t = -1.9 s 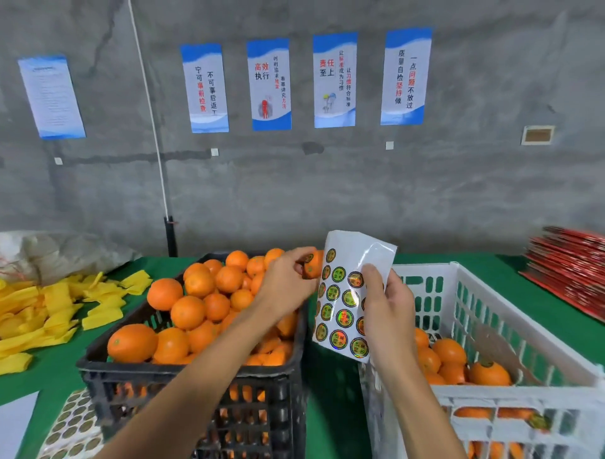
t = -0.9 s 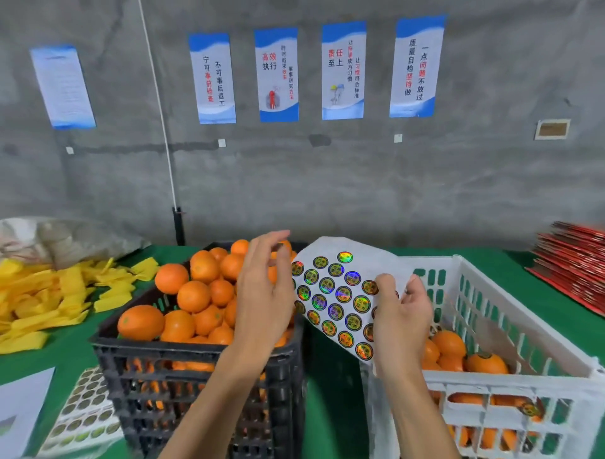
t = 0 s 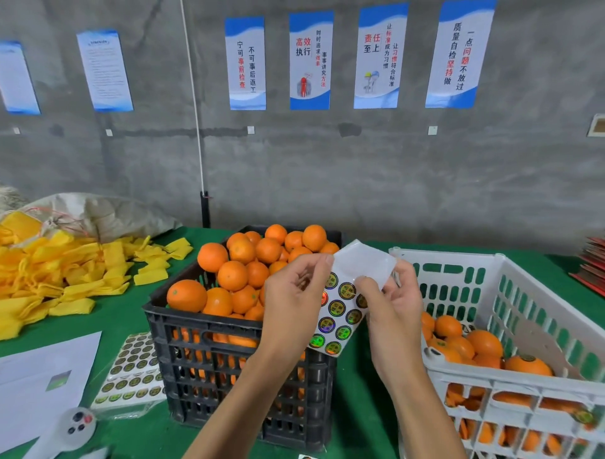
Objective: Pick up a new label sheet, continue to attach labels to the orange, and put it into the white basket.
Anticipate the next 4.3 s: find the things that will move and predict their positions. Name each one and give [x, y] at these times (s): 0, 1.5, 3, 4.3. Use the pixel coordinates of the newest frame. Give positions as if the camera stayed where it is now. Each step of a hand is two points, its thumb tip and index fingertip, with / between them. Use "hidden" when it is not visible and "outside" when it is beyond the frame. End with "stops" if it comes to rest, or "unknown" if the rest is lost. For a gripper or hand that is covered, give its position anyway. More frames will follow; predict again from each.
white sheet of round labels: [348, 295] [340, 341] [416, 336] [371, 319]
left hand: [325, 260]/[336, 263] [293, 267]/[292, 274] [457, 287]/[447, 287] [382, 297]/[369, 271]
right hand: [354, 282]/[370, 259] [369, 287]/[366, 276] [462, 292]/[474, 289] [397, 269]/[383, 278]

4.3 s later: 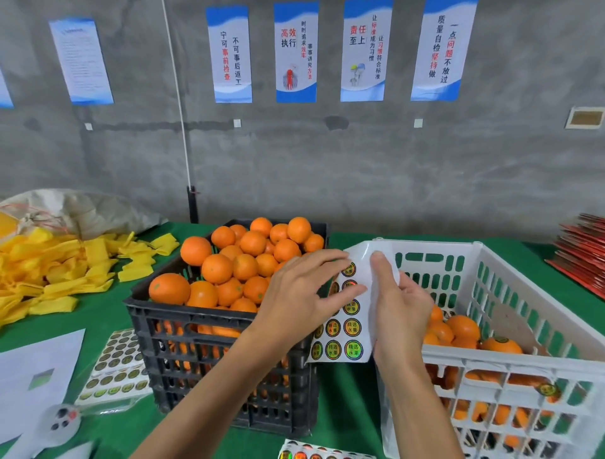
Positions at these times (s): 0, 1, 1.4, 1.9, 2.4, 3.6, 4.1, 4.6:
white sheet of round labels: [350, 305] [328, 303] [327, 306] [324, 298] [320, 292] [303, 281] [385, 266] [410, 275]
left hand: [360, 283]/[348, 258] [323, 270]/[335, 267] [335, 275]/[341, 260] [316, 262]/[326, 277] [305, 256]/[317, 262] [262, 297]/[262, 277] unknown
right hand: [374, 256]/[361, 265] [348, 253]/[334, 264] [349, 255]/[334, 263] [331, 263]/[323, 265] [334, 261]/[324, 261] [319, 254]/[310, 260] [403, 241]/[393, 239] [454, 257]/[442, 258]

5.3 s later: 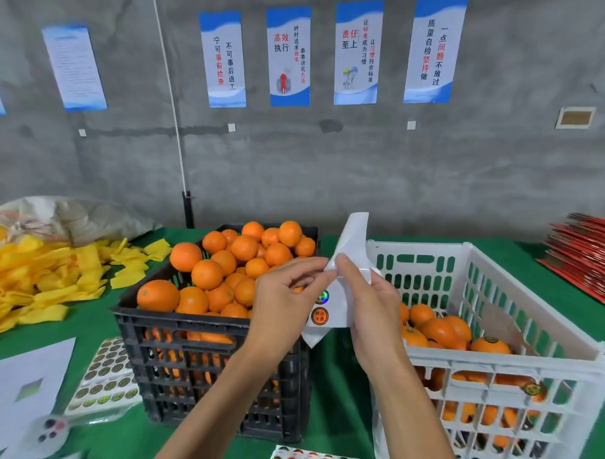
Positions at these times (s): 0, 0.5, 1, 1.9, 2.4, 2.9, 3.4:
white sheet of round labels: [338, 282] [327, 289] [345, 278] [330, 303] [335, 295] [375, 306] [363, 285]
orange: hidden hidden [250, 291] [251, 291] [289, 254] [424, 273] [473, 322]
left hand: [330, 273]/[331, 260] [310, 267]/[319, 268] [267, 269]/[263, 273] [248, 304]/[258, 278] [291, 254]/[289, 240] [431, 267]/[431, 249] [348, 287]/[352, 266]
right hand: [339, 260]/[329, 261] [332, 262]/[324, 260] [350, 265]/[343, 270] [334, 288]/[328, 287] [341, 276]/[333, 280] [386, 288]/[374, 277] [376, 270]/[370, 262]

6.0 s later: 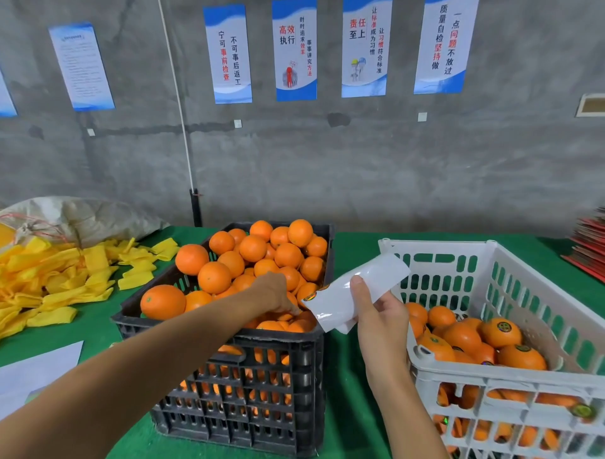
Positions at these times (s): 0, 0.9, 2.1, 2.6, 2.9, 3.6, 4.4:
white sheet of round labels: [352, 292] [406, 286] [363, 277] [369, 284] [368, 286] [363, 289] [368, 289]
orange: [286, 305] [394, 252] [499, 350] stops
left hand: [291, 306]/[280, 293] [398, 256]/[375, 258] [325, 276]/[330, 275] [340, 291]/[338, 285] [337, 290]/[337, 287] [273, 256]/[272, 265] [279, 319]/[274, 299]
right hand: [358, 279]/[352, 277] [407, 281]/[416, 269] [362, 272]/[367, 260] [367, 282]/[369, 273] [365, 282]/[367, 276] [362, 281]/[367, 271] [367, 284]/[377, 270]

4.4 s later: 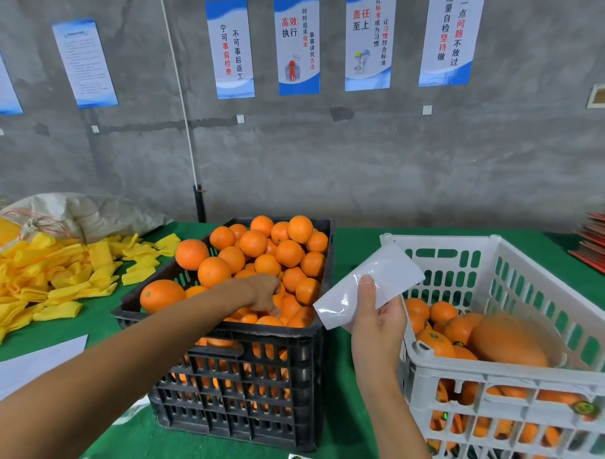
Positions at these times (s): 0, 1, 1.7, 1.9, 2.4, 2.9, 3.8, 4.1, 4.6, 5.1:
white sheet of round labels: [367, 285] [382, 286] [382, 255] [374, 264] [363, 266] [346, 269] [344, 274] [359, 274] [453, 274] [404, 285]
orange: [215, 272] [215, 272] [215, 272] [215, 272] [215, 272] [215, 272] [220, 273] [269, 248] hidden hidden
left hand: [278, 315]/[274, 295] [383, 231]/[387, 230] [322, 270]/[325, 261] [316, 265]/[322, 262] [311, 269]/[317, 268] [282, 259]/[291, 264] [218, 288]/[225, 256] [279, 264]/[267, 231] [420, 230]/[418, 241] [365, 268]/[371, 258]
right hand: [365, 280]/[377, 265] [388, 283]/[394, 268] [341, 267]/[354, 250] [335, 272]/[351, 250] [326, 276]/[337, 259] [313, 280]/[327, 262] [313, 280]/[327, 263] [327, 277]/[342, 263] [422, 289]/[426, 275] [385, 267]/[405, 255]

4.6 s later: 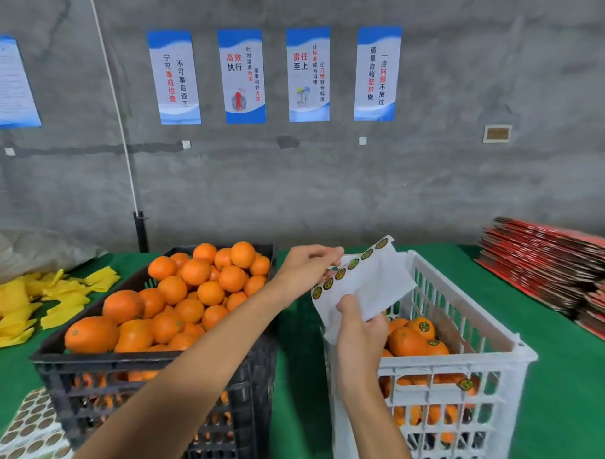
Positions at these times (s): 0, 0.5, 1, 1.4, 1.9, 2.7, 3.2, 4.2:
white sheet of round labels: [364, 286] [323, 298] [283, 297] [239, 290] [238, 292] [297, 315] [288, 310] [218, 300]
orange: [123, 307] [123, 307] [123, 307] [111, 310] [101, 313] [301, 245] [349, 310] hidden
left hand: [341, 250]/[341, 260] [293, 286]/[298, 278] [246, 285]/[255, 284] [131, 267]/[134, 271] [133, 285]/[118, 289] [315, 255]/[303, 236] [286, 243]/[292, 246] [193, 271]/[200, 273]
right hand: [342, 300]/[343, 288] [306, 284]/[319, 273] [267, 290]/[277, 276] [227, 282]/[231, 279] [228, 284]/[233, 283] [300, 316]/[296, 331] [288, 315]/[278, 326] [221, 284]/[209, 288]

